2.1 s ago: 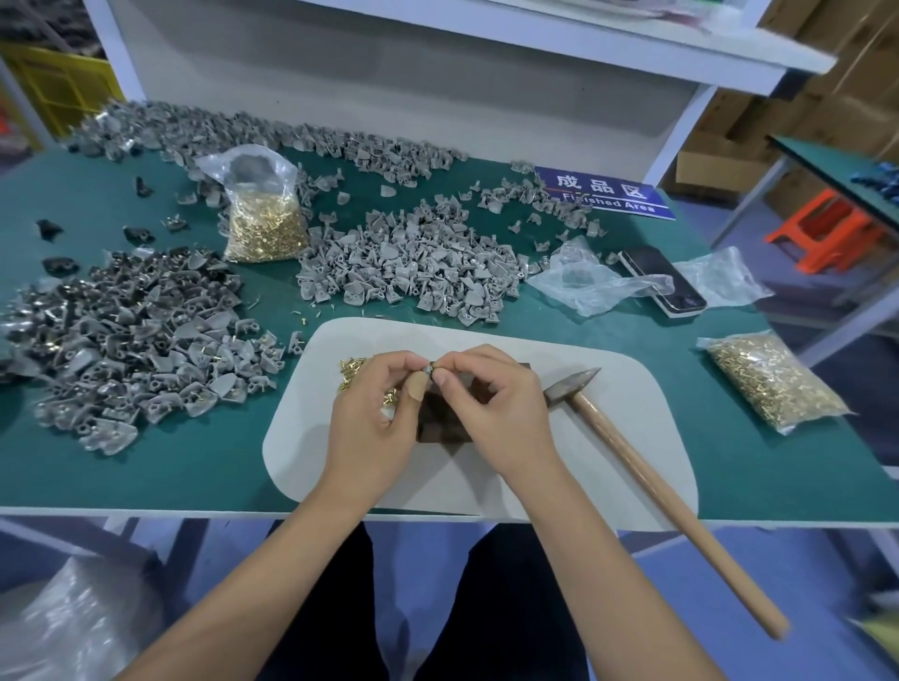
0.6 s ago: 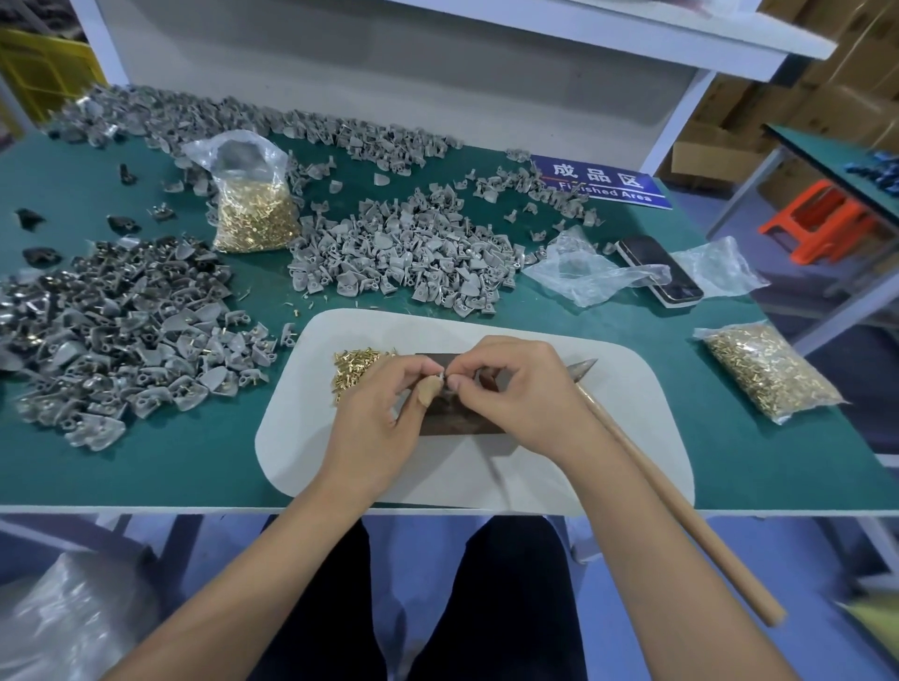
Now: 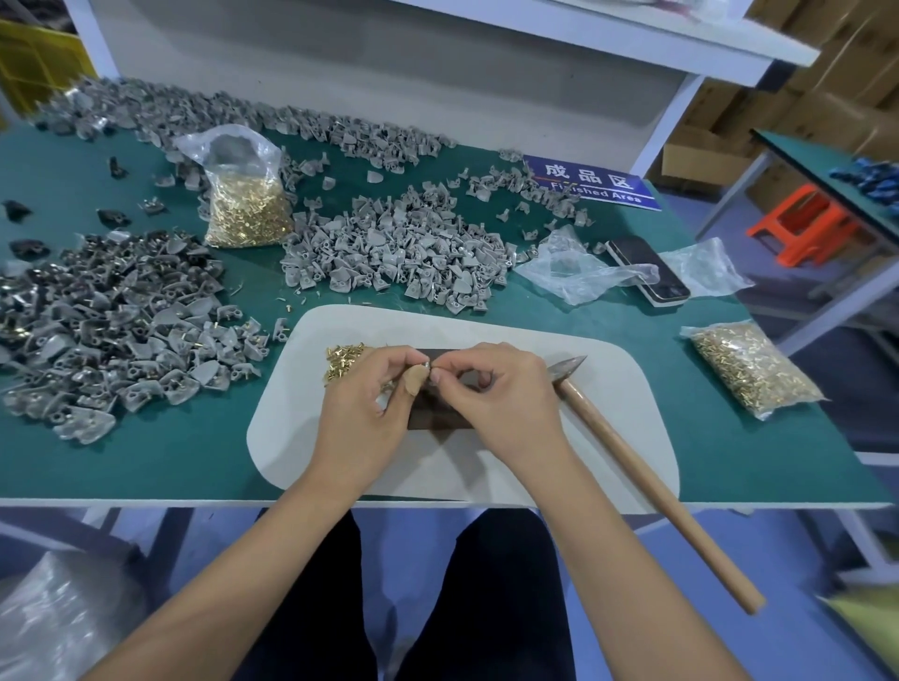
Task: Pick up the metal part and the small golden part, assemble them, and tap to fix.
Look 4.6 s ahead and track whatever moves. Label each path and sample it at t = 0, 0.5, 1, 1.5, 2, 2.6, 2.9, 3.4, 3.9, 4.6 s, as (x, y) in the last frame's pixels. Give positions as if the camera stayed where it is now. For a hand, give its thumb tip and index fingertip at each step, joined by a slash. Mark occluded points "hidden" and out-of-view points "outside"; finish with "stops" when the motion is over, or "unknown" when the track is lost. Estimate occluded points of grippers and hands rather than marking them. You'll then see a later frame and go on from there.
hammer with wooden handle: (622, 454) (622, 454) (623, 462) (581, 409) (580, 402) (574, 402) (572, 402) (576, 408) (583, 407) (565, 419)
small gray metal part: (428, 368) (439, 369) (452, 381) stops
left hand: (419, 367)/(423, 357) (433, 373)/(440, 362) (440, 380)/(442, 371) (436, 380)/(437, 366) (439, 378)/(441, 371) stops
right hand: (439, 375)/(431, 373) (453, 374)/(443, 365) (583, 417)/(590, 408) (518, 364)/(514, 335) (498, 348)/(490, 331) (490, 358)/(482, 343) (504, 355)/(494, 336) (499, 362)/(489, 345) (501, 359)/(492, 344) (500, 372)/(488, 347)

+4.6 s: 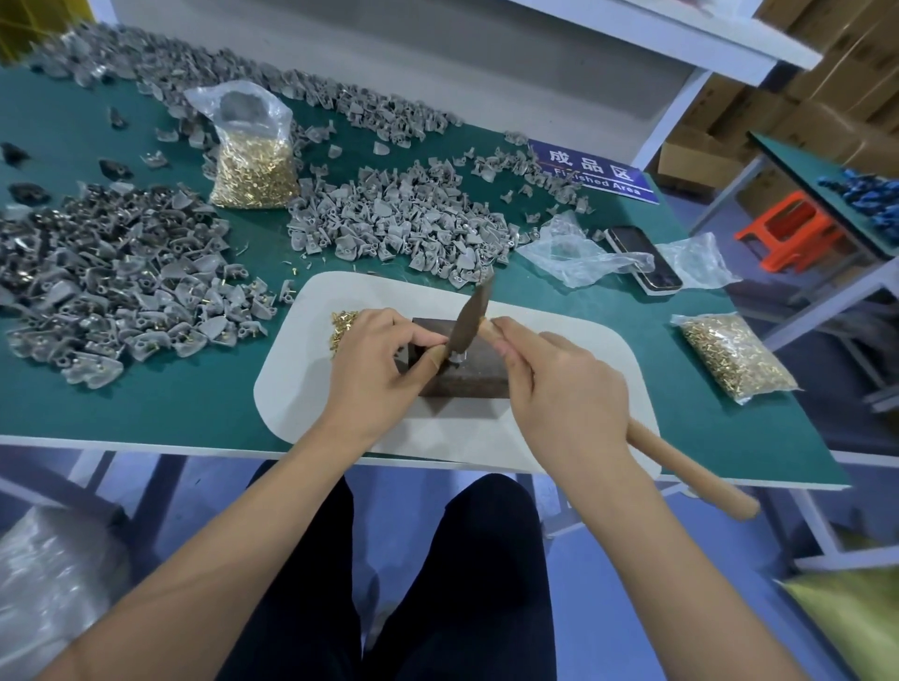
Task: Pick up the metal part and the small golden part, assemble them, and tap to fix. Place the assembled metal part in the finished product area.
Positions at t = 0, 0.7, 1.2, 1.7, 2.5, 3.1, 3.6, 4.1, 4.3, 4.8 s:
hammer with wooden handle: (565, 386) (591, 374) (583, 377) (583, 381) (587, 415) (582, 422) stops
small gray metal part: (455, 355) (456, 353) (457, 356) (456, 357) (451, 349) (358, 323) (242, 297) (276, 295) (304, 301) (460, 319)
left hand: (442, 347)/(445, 341) (443, 347)/(443, 342) (443, 348)/(443, 343) (444, 347)/(444, 342) (437, 346)/(440, 344) (334, 324)/(342, 317) (224, 306)/(227, 298) (263, 298)/(266, 287) (295, 306)/(297, 291) (449, 324)/(464, 306)
right hand: (505, 339)/(494, 316) (533, 327)/(519, 304) (518, 335)/(507, 314) (514, 341)/(500, 327) (550, 357)/(548, 354) (381, 319)/(377, 318) (265, 292)/(250, 280) (295, 289)/(281, 285) (321, 300)/(308, 293) (469, 322)/(462, 317)

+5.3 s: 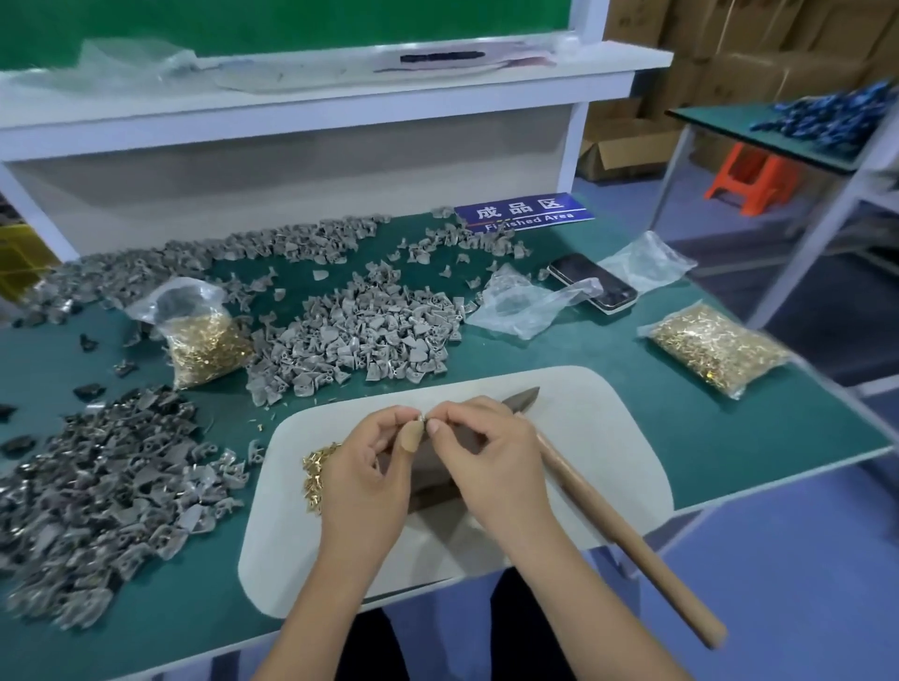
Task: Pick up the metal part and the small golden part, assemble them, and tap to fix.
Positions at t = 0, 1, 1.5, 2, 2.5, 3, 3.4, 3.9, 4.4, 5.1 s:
hammer with wooden handle: (590, 497) (590, 497) (585, 488) (595, 469) (544, 479) (525, 480) (534, 489) (539, 467) (549, 467) (545, 475)
small gray metal part: (423, 421) (425, 427) (433, 450) stops
left hand: (416, 425)/(419, 419) (421, 435)/(419, 422) (426, 452)/(421, 445) (423, 455)/(418, 445) (421, 446)/(418, 444) (418, 446)/(420, 445) (416, 447)/(419, 447) stops
right hand: (436, 425)/(426, 425) (438, 429)/(428, 426) (564, 450)/(585, 436) (582, 450)/(587, 462) (509, 445)/(495, 442) (486, 451)/(469, 422) (489, 462)/(489, 464) (468, 429)/(456, 402) (466, 433)/(453, 403) (462, 439)/(447, 408)

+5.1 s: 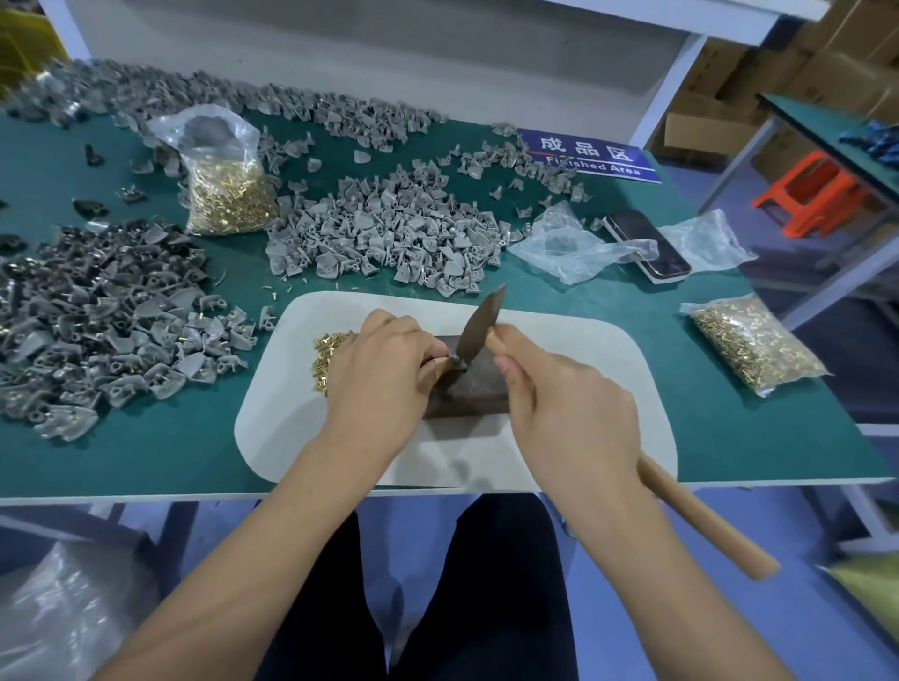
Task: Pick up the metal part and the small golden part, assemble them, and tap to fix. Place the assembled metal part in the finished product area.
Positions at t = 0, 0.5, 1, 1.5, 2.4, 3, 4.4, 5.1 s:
hammer with wooden handle: (579, 413) (572, 397) (572, 387) (589, 396) (587, 439) stops
small gray metal part: (457, 362) (459, 362) (460, 361) (461, 362) (350, 356) (262, 333) (402, 319) (451, 336)
left hand: (443, 352)/(442, 361) (440, 357)/(444, 353) (442, 352)/(445, 350) (448, 352)/(445, 353) (341, 379)/(343, 361) (243, 349)/(241, 340) (389, 329)/(389, 317) (442, 349)/(452, 333)
right hand: (505, 355)/(493, 322) (505, 347)/(493, 314) (513, 336)/(498, 303) (534, 338)/(522, 315) (362, 357)/(354, 352) (266, 297)/(268, 302) (425, 311)/(415, 315) (465, 338)/(460, 337)

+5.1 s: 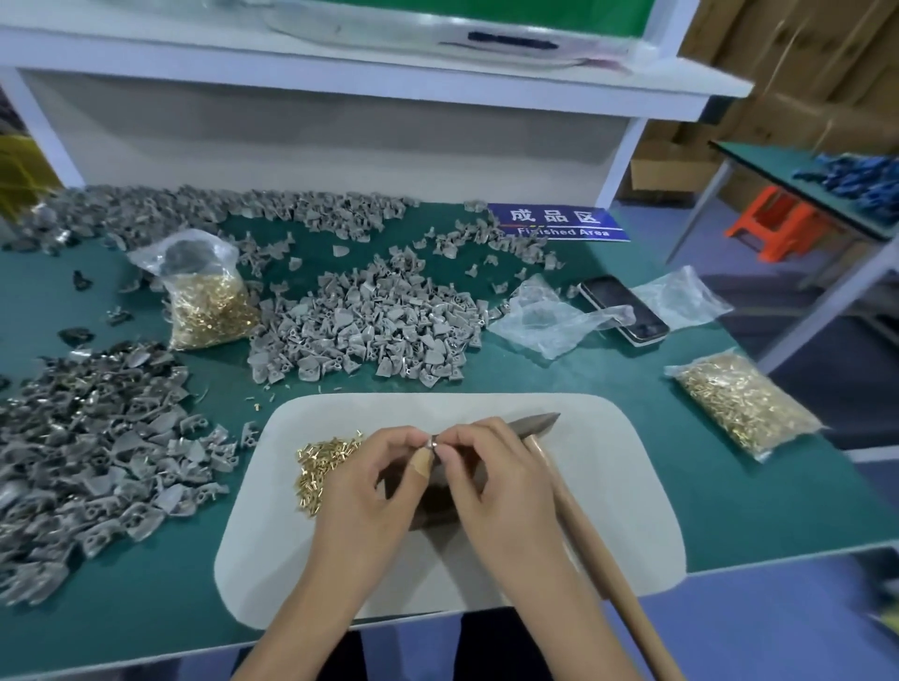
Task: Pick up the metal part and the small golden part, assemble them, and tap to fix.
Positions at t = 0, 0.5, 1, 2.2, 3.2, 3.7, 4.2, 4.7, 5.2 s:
hammer with wooden handle: (582, 531) (582, 531) (582, 531) (582, 531) (566, 512) (557, 513) (567, 493) (560, 522) (558, 500)
small gray metal part: (431, 444) (437, 431) (439, 430) (442, 441) (442, 471) stops
left hand: (425, 456)/(431, 444) (431, 439)/(433, 427) (434, 436)/(436, 427) (436, 447)/(439, 435) (429, 467)/(430, 464) (428, 466)/(428, 476) (426, 465)/(425, 471) stops
right hand: (446, 444)/(441, 443) (450, 436)/(439, 435) (446, 432)/(442, 435) (457, 442)/(450, 433) (524, 482)/(510, 453) (517, 496)/(504, 456) (525, 477)/(511, 446) (501, 503)/(493, 461) (517, 485)/(506, 444)

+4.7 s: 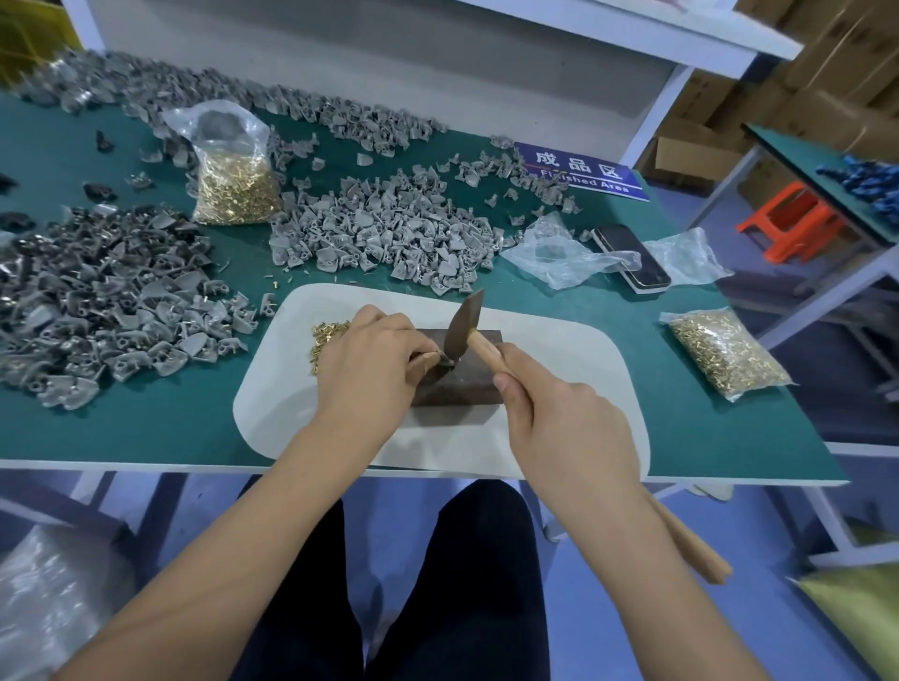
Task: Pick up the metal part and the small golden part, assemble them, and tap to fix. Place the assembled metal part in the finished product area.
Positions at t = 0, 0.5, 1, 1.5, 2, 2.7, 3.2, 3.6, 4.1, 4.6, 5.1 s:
hammer with wooden handle: (548, 410) (551, 387) (542, 415) (550, 409) (567, 394) (560, 409) stops
small gray metal part: (447, 361) (448, 357) (448, 358) (451, 356) (449, 356) (392, 345) hidden hidden hidden hidden hidden
small gray metal part: hidden hidden hidden hidden hidden hidden hidden hidden (333, 261) (299, 238) (292, 334)
left hand: (430, 347)/(433, 349) (434, 345)/(433, 350) (431, 345)/(432, 353) (434, 344)/(433, 353) (435, 344)/(434, 349) (373, 358)/(370, 355) (218, 308)/(205, 308) (337, 271)/(327, 255) (327, 260)/(327, 256) (296, 241)/(304, 241) (304, 345)/(291, 314)
right hand: (502, 376)/(498, 345) (522, 354)/(516, 322) (506, 372)/(499, 344) (518, 369)/(512, 349) (537, 360)/(531, 334) (471, 360)/(462, 350) (370, 315)/(367, 325) (380, 288)/(382, 304) (383, 287)/(390, 311) (374, 294)/(377, 309) (325, 350)/(327, 332)

